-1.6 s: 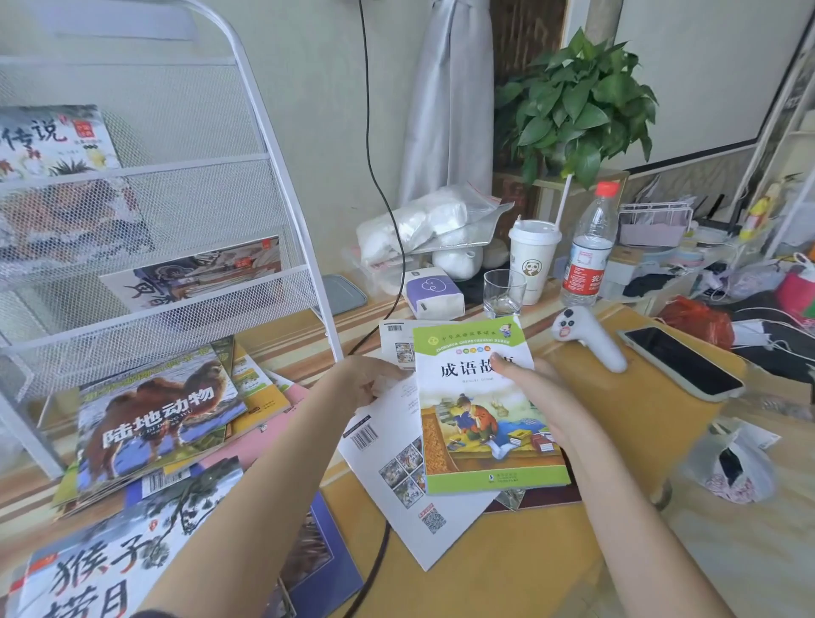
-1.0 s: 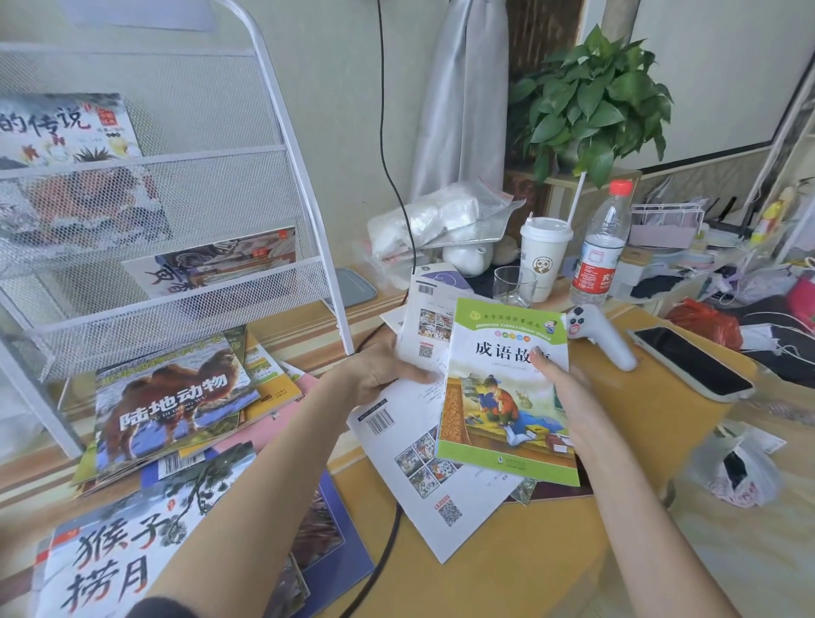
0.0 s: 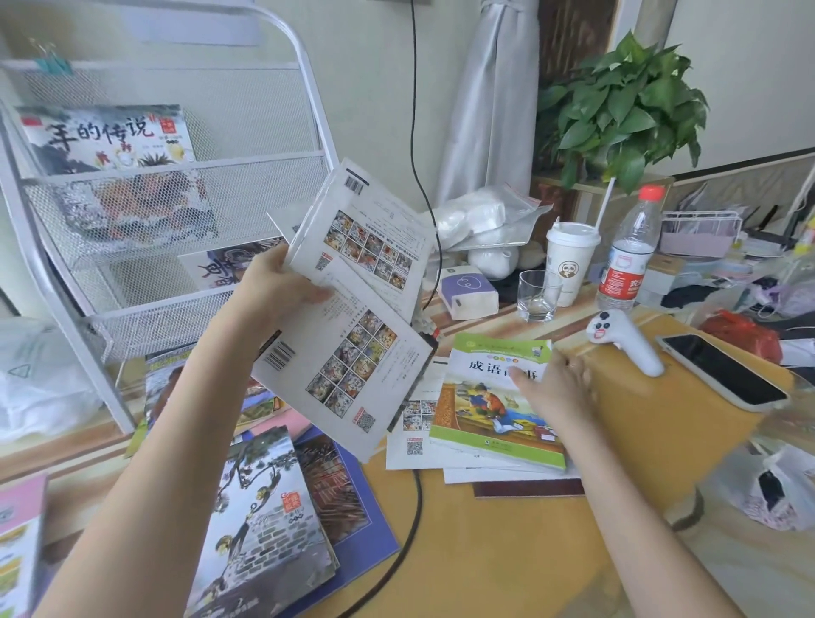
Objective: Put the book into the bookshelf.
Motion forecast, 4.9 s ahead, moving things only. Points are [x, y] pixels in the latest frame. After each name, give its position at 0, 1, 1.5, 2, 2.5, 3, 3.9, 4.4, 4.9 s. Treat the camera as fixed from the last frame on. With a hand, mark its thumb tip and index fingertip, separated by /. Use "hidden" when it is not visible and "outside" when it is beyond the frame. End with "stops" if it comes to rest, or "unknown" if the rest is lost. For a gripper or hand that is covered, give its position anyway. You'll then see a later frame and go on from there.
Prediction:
green-covered story book stack: [494, 398] [526, 347] [560, 329] [583, 333] [578, 335] [524, 352] [527, 404] stops
gray picture booklets (岳母刺字 cover): [344, 357] [342, 462] [322, 455] [322, 455] [322, 455] [322, 455] [260, 451] [266, 431] [306, 410]
picture booklet with man in yellow (神农尝百草): [369, 242] [392, 373] [403, 384] [403, 384] [403, 384] [403, 384] [382, 388] [383, 392] [399, 387]
picture booklets with robed figures (白蛇传说 cover): [427, 433] [427, 433] [512, 400] [509, 401] [476, 381] [435, 333] [451, 381] [453, 381] [444, 382]
left hand: [333, 295]/[319, 264] [327, 403]/[287, 360] [557, 484]/[557, 409] [537, 449]/[577, 433] [494, 426]/[541, 408] [402, 375]/[414, 337] [383, 460]/[383, 388] [341, 432]/[356, 410] [304, 370]/[244, 393]
right hand: [511, 364]/[559, 344] [493, 384]/[499, 343] [579, 346]/[595, 328] [606, 339]/[623, 331] [599, 349]/[616, 338] [529, 385]/[532, 348] [434, 393]/[437, 376] [445, 396]/[470, 352] [321, 429]/[325, 378]

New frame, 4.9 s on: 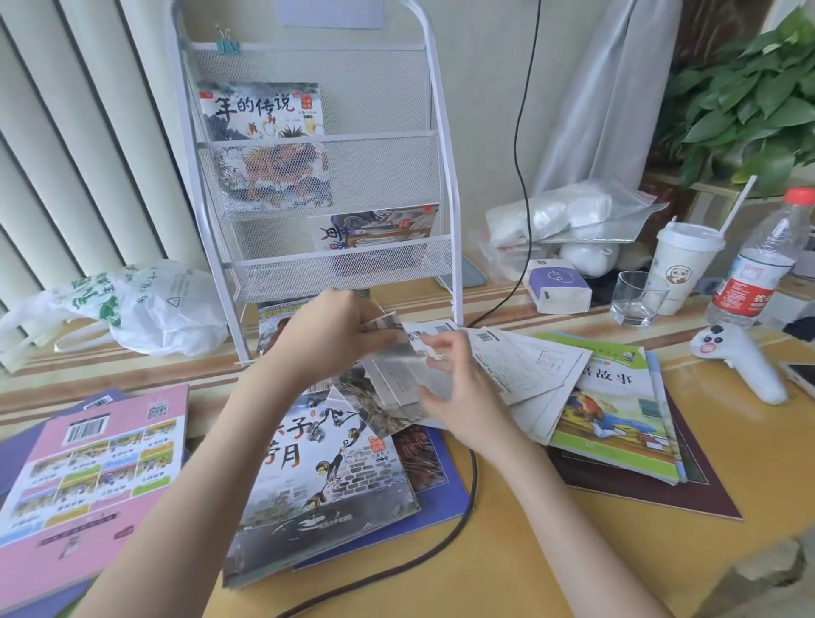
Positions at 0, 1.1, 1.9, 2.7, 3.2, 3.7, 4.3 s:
gray picture booklets (岳母刺字 cover): [401, 370] [436, 366] [412, 304] [455, 356] [453, 353] [472, 339] [484, 332]
picture booklet with man in yellow (神农尝百草): [490, 363] [478, 304] [480, 437] stops
left hand: [408, 331]/[356, 343] [398, 336]/[398, 338] [380, 298]/[372, 287] [383, 315]/[370, 293] [365, 322]/[372, 306] [380, 318]/[379, 297] [385, 319]/[388, 323]
right hand: [412, 389]/[422, 343] [505, 337]/[517, 366] [486, 387]/[446, 365] [487, 350]/[493, 333] [493, 346]/[503, 321] [518, 335]/[513, 329] [532, 336]/[525, 334]

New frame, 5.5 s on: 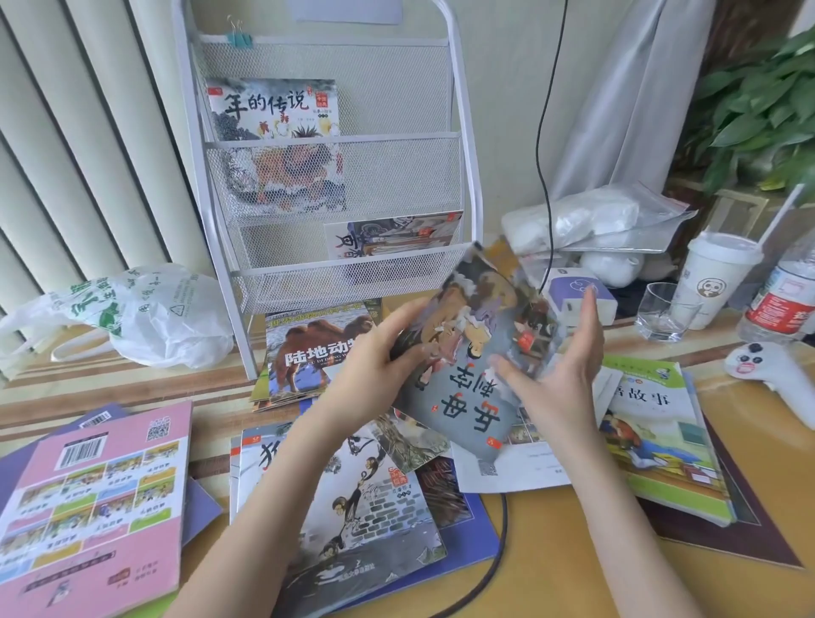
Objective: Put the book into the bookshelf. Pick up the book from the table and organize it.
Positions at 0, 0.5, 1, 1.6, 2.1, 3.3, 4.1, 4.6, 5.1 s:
gray picture booklets (岳母刺字 cover): [474, 357] [528, 282] [356, 332] [342, 351] [371, 359] [365, 433] [370, 475] [376, 476] hidden
picture booklet with man in yellow (神农尝百草): [509, 465] [509, 465] [499, 421] [491, 358] [504, 339] [396, 356] [385, 423] [393, 420] [359, 425]
picture booklets with robed figures (白蛇传说 cover): [605, 389] [605, 389] [605, 389] [605, 389] [605, 389] [605, 389] [550, 396] [540, 371] [414, 311]
left hand: [434, 338]/[443, 296] [437, 317]/[395, 269] [346, 314]/[331, 311] [328, 329]/[290, 300] [357, 338]/[329, 308] [370, 307]/[357, 297] [358, 380]/[346, 372] [364, 370]/[340, 340] [353, 370]/[373, 360]
right hand: [490, 356]/[579, 284] [582, 309]/[577, 317] [495, 396]/[515, 356] [506, 344]/[500, 338] [557, 304]/[552, 332] [484, 309]/[499, 281] [543, 359]/[582, 368] [560, 345]/[564, 324] [421, 357]/[414, 280]

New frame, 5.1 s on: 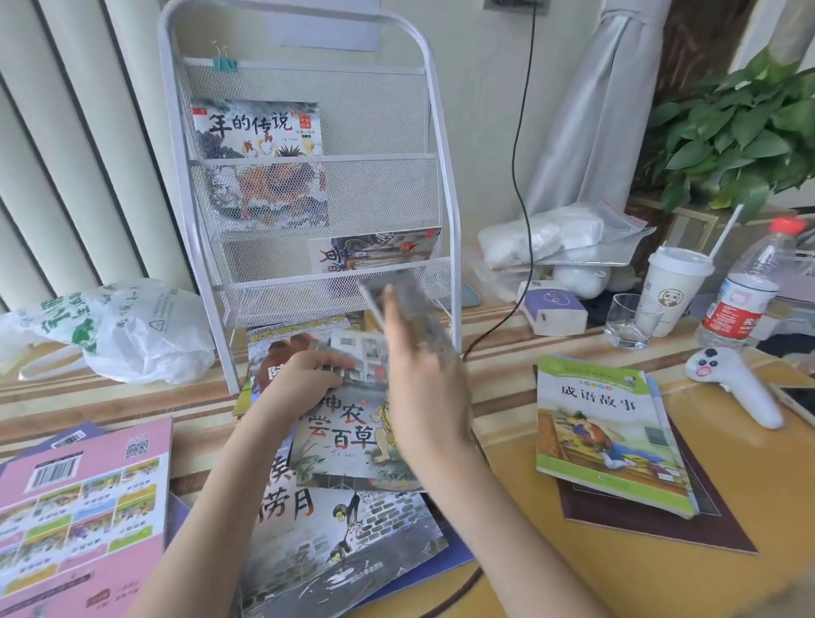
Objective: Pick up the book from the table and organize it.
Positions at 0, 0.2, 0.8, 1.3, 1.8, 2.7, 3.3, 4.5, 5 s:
picture booklet with man in yellow (神农尝百草): [350, 427] [414, 489] stops
picture booklets with robed figures (白蛇传说 cover): [401, 319] [391, 391] [385, 379] [366, 360] [419, 374] [402, 340] [362, 371] [366, 393] [368, 384]
picture booklet with red sedan chair: hidden hidden hidden hidden [308, 273] [289, 262] [296, 288] hidden hidden
left hand: [339, 380]/[359, 369] [323, 380]/[336, 374] [316, 367]/[323, 347] [308, 313]/[313, 311] [294, 312]/[303, 323] [291, 301]/[297, 302] [240, 285]/[294, 301] [329, 330]/[323, 348] [329, 322]/[323, 324]
right hand: [405, 365]/[399, 292] [347, 448]/[323, 367] [318, 399]/[339, 346] [423, 359]/[441, 355] [481, 341]/[480, 321] [482, 302]/[480, 295] [439, 339]/[449, 335] [434, 335]/[461, 324] [440, 332]/[447, 335]

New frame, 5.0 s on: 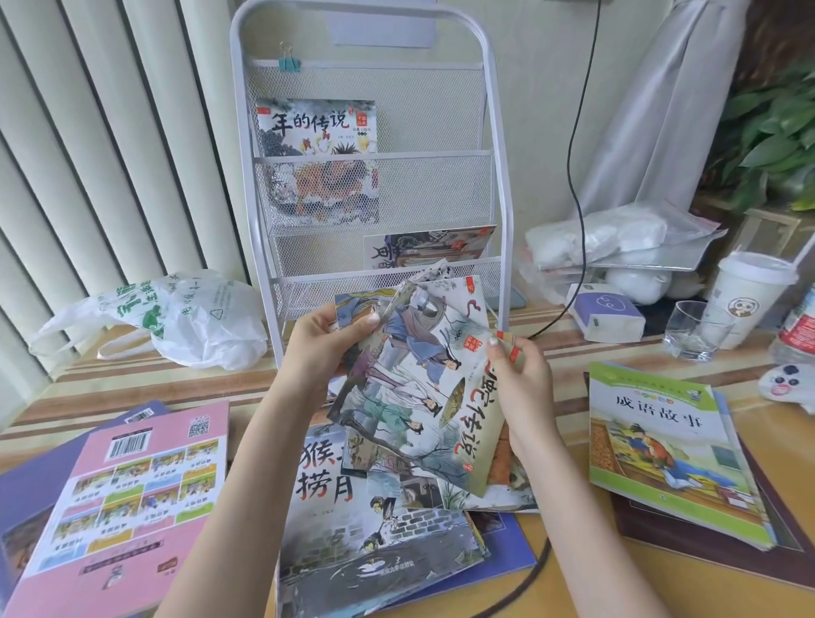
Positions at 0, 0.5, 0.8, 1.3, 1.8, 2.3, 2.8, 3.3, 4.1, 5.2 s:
picture booklets with robed figures (白蛇传说 cover): [420, 382] [447, 398] [453, 396] [453, 398] [444, 380] [440, 370] [447, 358] [455, 364] [491, 444] [467, 369]
picture booklet with red sedan chair: hidden [364, 291] [340, 326] [337, 336] [350, 336] [353, 320] hidden hidden hidden hidden
left hand: [382, 319]/[375, 320] [324, 301]/[321, 271] [292, 279]/[285, 283] [302, 282]/[306, 283] [350, 345]/[357, 301] [356, 346]/[336, 336] [377, 360]/[398, 308] [434, 334]/[428, 353] [385, 353]/[383, 358] [434, 345]/[413, 294]
right hand: [490, 334]/[496, 337] [508, 342]/[516, 342] [522, 339]/[526, 336] [526, 342]/[527, 341] [519, 323]/[519, 320] [519, 317]/[524, 315] [524, 311]/[530, 317] [499, 319]/[499, 314] [477, 371]/[465, 349] [514, 309]/[539, 297]

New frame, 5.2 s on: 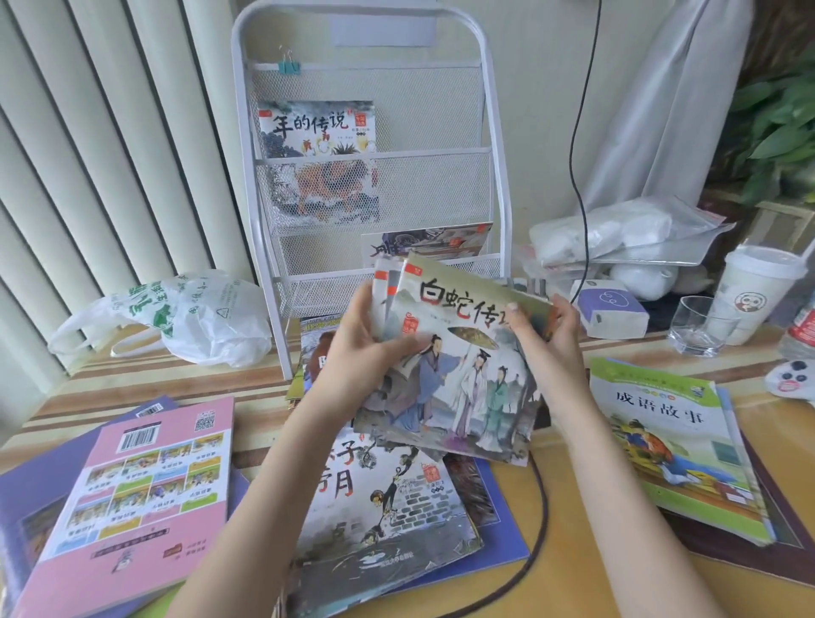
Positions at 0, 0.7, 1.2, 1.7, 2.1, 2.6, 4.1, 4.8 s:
picture booklets with robed figures (白蛇传说 cover): [456, 363] [335, 466] [278, 510] [347, 506] [376, 525] stops
picture booklet with colorful phoenix: hidden [485, 395] [459, 385] [433, 312] [384, 354] [376, 420] [442, 358] [448, 375]
white picture booklet (猪八戒吃西瓜): hidden hidden hidden hidden hidden [380, 369] [343, 330] [333, 336]
left hand: [428, 341]/[407, 291] [320, 389]/[321, 409] [256, 428]/[255, 445] [327, 419]/[312, 444] [347, 392]/[285, 393] [339, 380]/[345, 384] [319, 363]/[321, 363] [304, 359]/[315, 362]
right hand: [509, 306]/[536, 293] [389, 374]/[378, 365] [393, 421]/[409, 377] [488, 355]/[460, 310] [451, 392]/[411, 352] [383, 424]/[372, 404] [535, 340]/[523, 325] [533, 349]/[522, 333]

